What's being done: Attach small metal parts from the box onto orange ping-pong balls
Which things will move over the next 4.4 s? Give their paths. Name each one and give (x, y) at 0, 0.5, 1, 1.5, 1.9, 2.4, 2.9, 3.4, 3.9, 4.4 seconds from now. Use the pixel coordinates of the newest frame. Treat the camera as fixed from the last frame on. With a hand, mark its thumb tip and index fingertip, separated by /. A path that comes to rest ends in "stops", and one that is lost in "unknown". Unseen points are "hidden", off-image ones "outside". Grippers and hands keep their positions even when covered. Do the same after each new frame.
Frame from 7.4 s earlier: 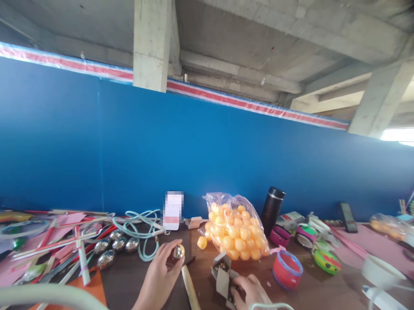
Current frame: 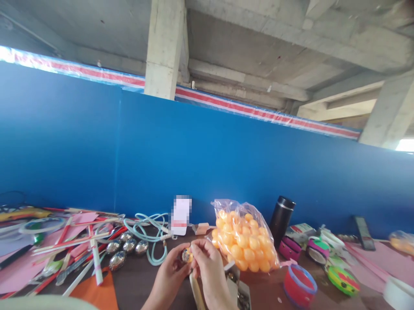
left hand: (192, 261)/(190, 246) (187, 261)/(187, 244) (187, 265)/(191, 248) (187, 265)/(191, 249) stops
right hand: (194, 244)/(191, 248) (194, 253)/(193, 258) (195, 255)/(196, 262) stops

